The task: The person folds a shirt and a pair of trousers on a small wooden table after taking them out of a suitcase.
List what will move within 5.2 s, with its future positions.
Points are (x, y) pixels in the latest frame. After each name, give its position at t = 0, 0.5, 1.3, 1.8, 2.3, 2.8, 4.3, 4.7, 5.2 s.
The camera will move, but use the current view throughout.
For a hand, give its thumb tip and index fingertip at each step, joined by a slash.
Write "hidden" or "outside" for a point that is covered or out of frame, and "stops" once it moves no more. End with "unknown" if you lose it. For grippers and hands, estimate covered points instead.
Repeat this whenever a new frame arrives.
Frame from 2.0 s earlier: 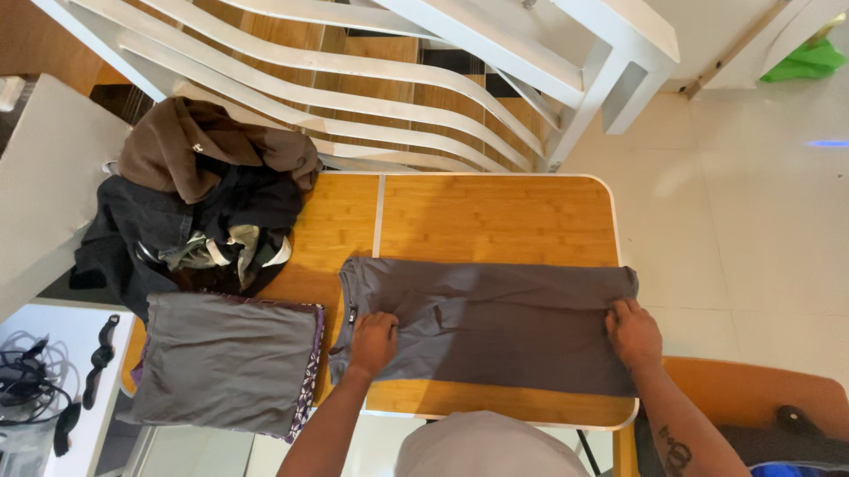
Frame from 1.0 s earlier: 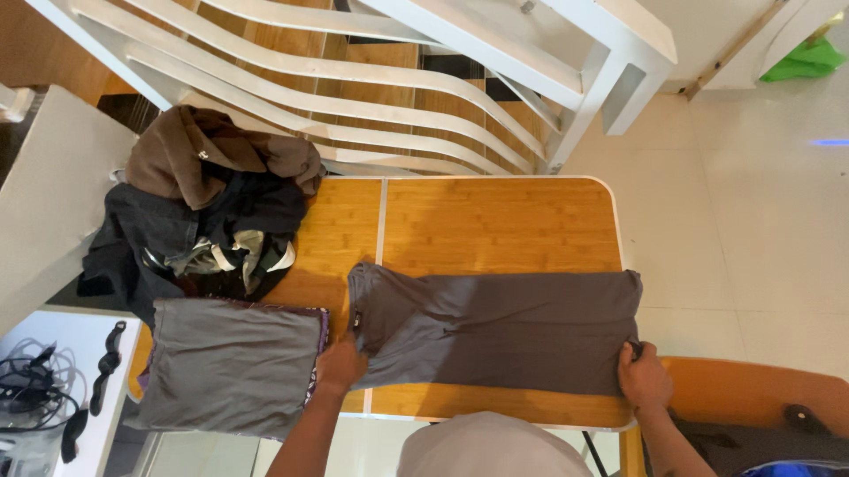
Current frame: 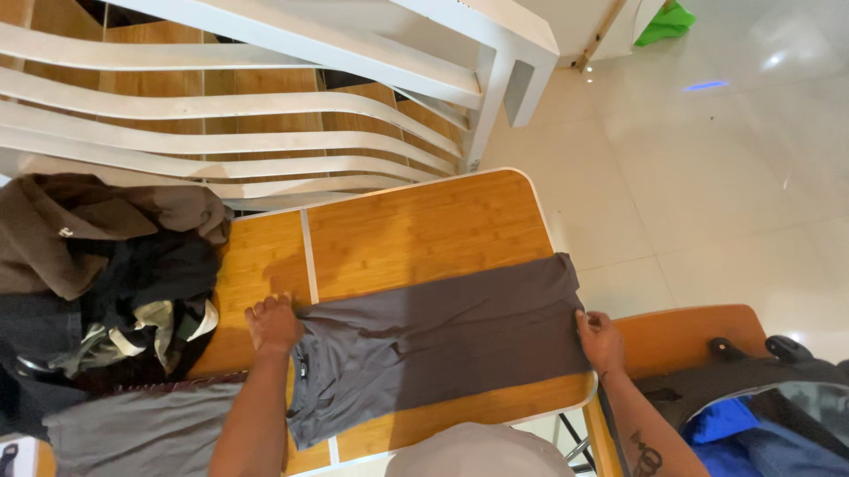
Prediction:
dark gray T-shirt: (440, 344) (441, 337) (437, 335) (440, 333) (440, 333) (439, 333) (442, 335) (405, 342) (370, 350)
left hand: (291, 319)/(288, 303) (388, 349)/(378, 317) (414, 349)/(395, 310) (412, 349)/(397, 311) (412, 352)/(398, 312) (413, 350)/(398, 309) (577, 372)/(574, 364) (507, 399)/(529, 364) (425, 413)/(415, 372)
right hand: (578, 312)/(590, 313) (545, 254)/(557, 239) (553, 254)/(555, 257) (565, 251)/(558, 259) (563, 252)/(554, 263) (557, 281)/(563, 287) (550, 250)/(538, 244) (485, 258)/(476, 258) (379, 276)/(375, 276)

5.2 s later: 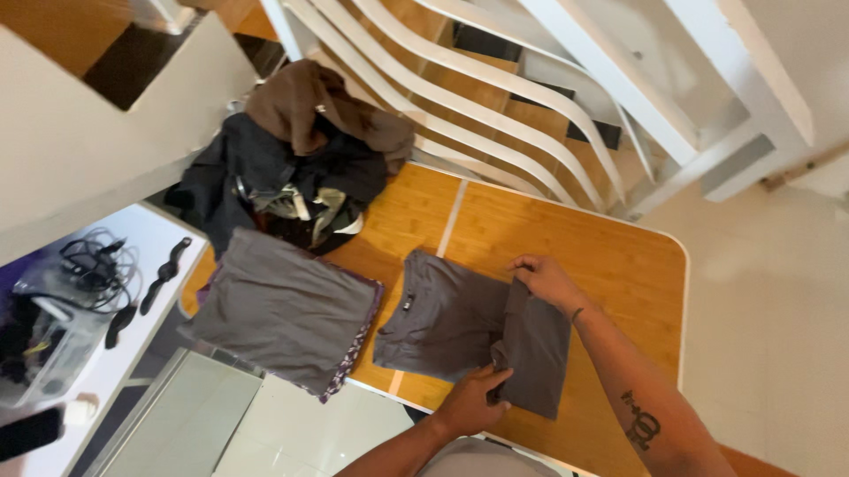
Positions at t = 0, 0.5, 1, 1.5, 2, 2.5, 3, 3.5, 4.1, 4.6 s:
dark gray T-shirt: (478, 329) (466, 336) (480, 340) (479, 341) (480, 342) (445, 323) (382, 315) (321, 312) (341, 303) (322, 298)
left hand: (505, 408)/(510, 369) (422, 383)/(430, 350) (399, 374)/(399, 347) (410, 376)/(376, 343) (406, 373)/(391, 361) (383, 382)/(376, 379) (314, 408)/(302, 401) (201, 357)/(182, 351) (210, 323)/(195, 319) (290, 335)/(246, 327)
right hand: (515, 271)/(509, 269) (438, 258)/(434, 259) (419, 262)/(420, 255) (426, 272)/(426, 247) (432, 268)/(440, 255) (419, 253)/(418, 249) (352, 256)/(354, 250) (260, 233)/(263, 219) (272, 222)/(270, 213) (304, 288)/(307, 247)

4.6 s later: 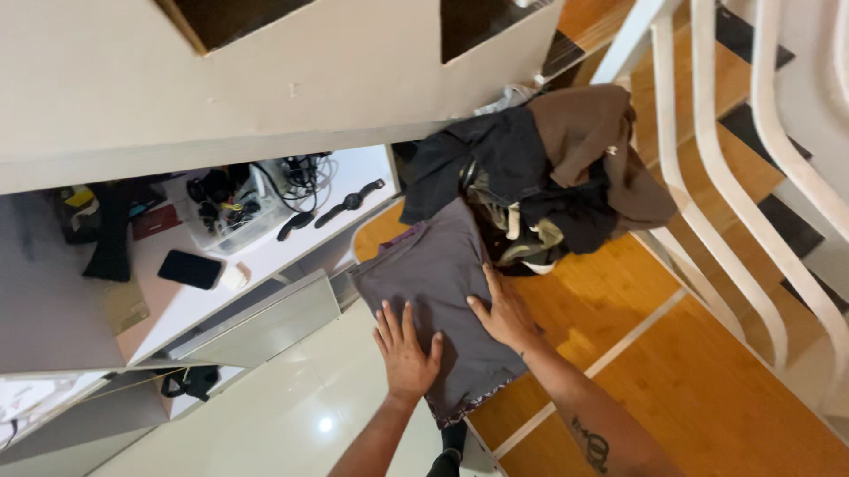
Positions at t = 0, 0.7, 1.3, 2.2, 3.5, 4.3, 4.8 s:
left hand: (439, 336)/(405, 305) (487, 372)/(471, 331) outside outside outside outside outside
right hand: (470, 299)/(489, 262) (527, 389)/(547, 359) outside outside outside outside outside

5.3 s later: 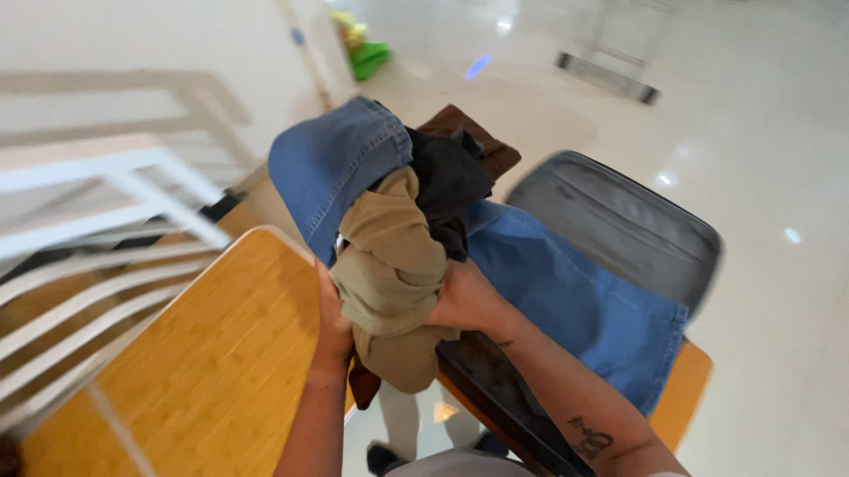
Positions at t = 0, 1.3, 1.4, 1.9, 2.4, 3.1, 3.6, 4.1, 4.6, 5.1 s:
bundle of mixed clothes with blue jeans: (398, 238) outside outside outside outside outside outside outside hidden hidden
khaki shirt: (391, 276) outside outside outside outside outside outside outside hidden hidden
left hand: (367, 280)/(325, 229) outside outside outside outside unknown
right hand: (404, 307)/(410, 277) outside outside outside outside outside (222, 454)/(232, 393) (444, 422)/(494, 389) (635, 437)/(681, 435) (685, 440)/(709, 464)

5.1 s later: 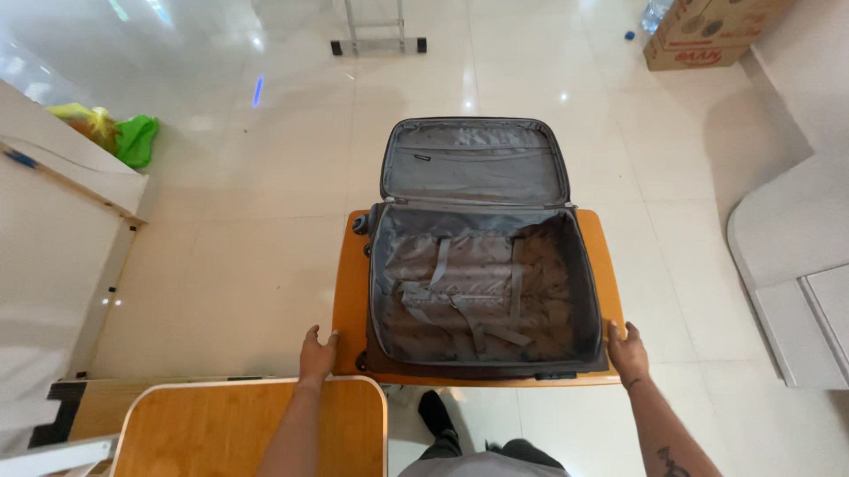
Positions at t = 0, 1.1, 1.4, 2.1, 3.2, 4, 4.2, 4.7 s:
orange folding table: (478, 298) (472, 297) (470, 293) (473, 290) (465, 285) (446, 298) stops
left hand: (336, 330)/(315, 323) (334, 309)/(332, 315) (333, 307)/(337, 312) (332, 317)/(330, 322) (325, 311)/(325, 317) (317, 326)/(290, 323) (286, 373)/(253, 367) outside
right hand: (609, 315)/(631, 318) (599, 323)/(620, 318) (599, 324)/(620, 318) (603, 307)/(622, 303) (596, 313)/(613, 311) (585, 296)/(615, 292) (576, 278)/(601, 265) (415, 341)/(419, 299)

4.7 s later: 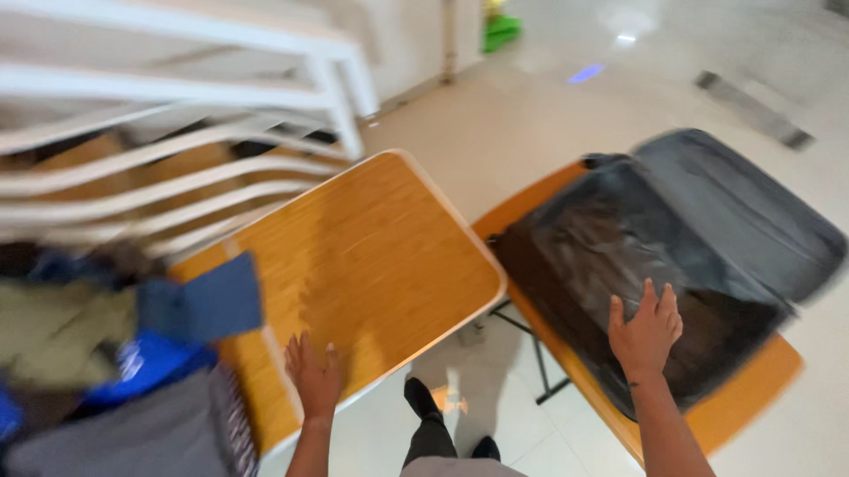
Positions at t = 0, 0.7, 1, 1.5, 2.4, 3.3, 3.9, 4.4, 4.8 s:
khaki shirt: (60, 334) (60, 334) (60, 334) (60, 334) (49, 311) (293, 291) (346, 292) (341, 297) (330, 280)
left hand: (332, 347)/(304, 332) outside outside outside outside (216, 359)/(170, 336) (303, 346)/(296, 339) (293, 345)/(285, 340) (257, 297)/(254, 295)
right hand: (615, 300)/(649, 280) (304, 333)/(306, 298) (197, 394)/(186, 357) (158, 406)/(152, 376) outside (337, 248)/(332, 241) (427, 226)/(428, 220) (366, 313)/(363, 295) (360, 275)/(362, 271)

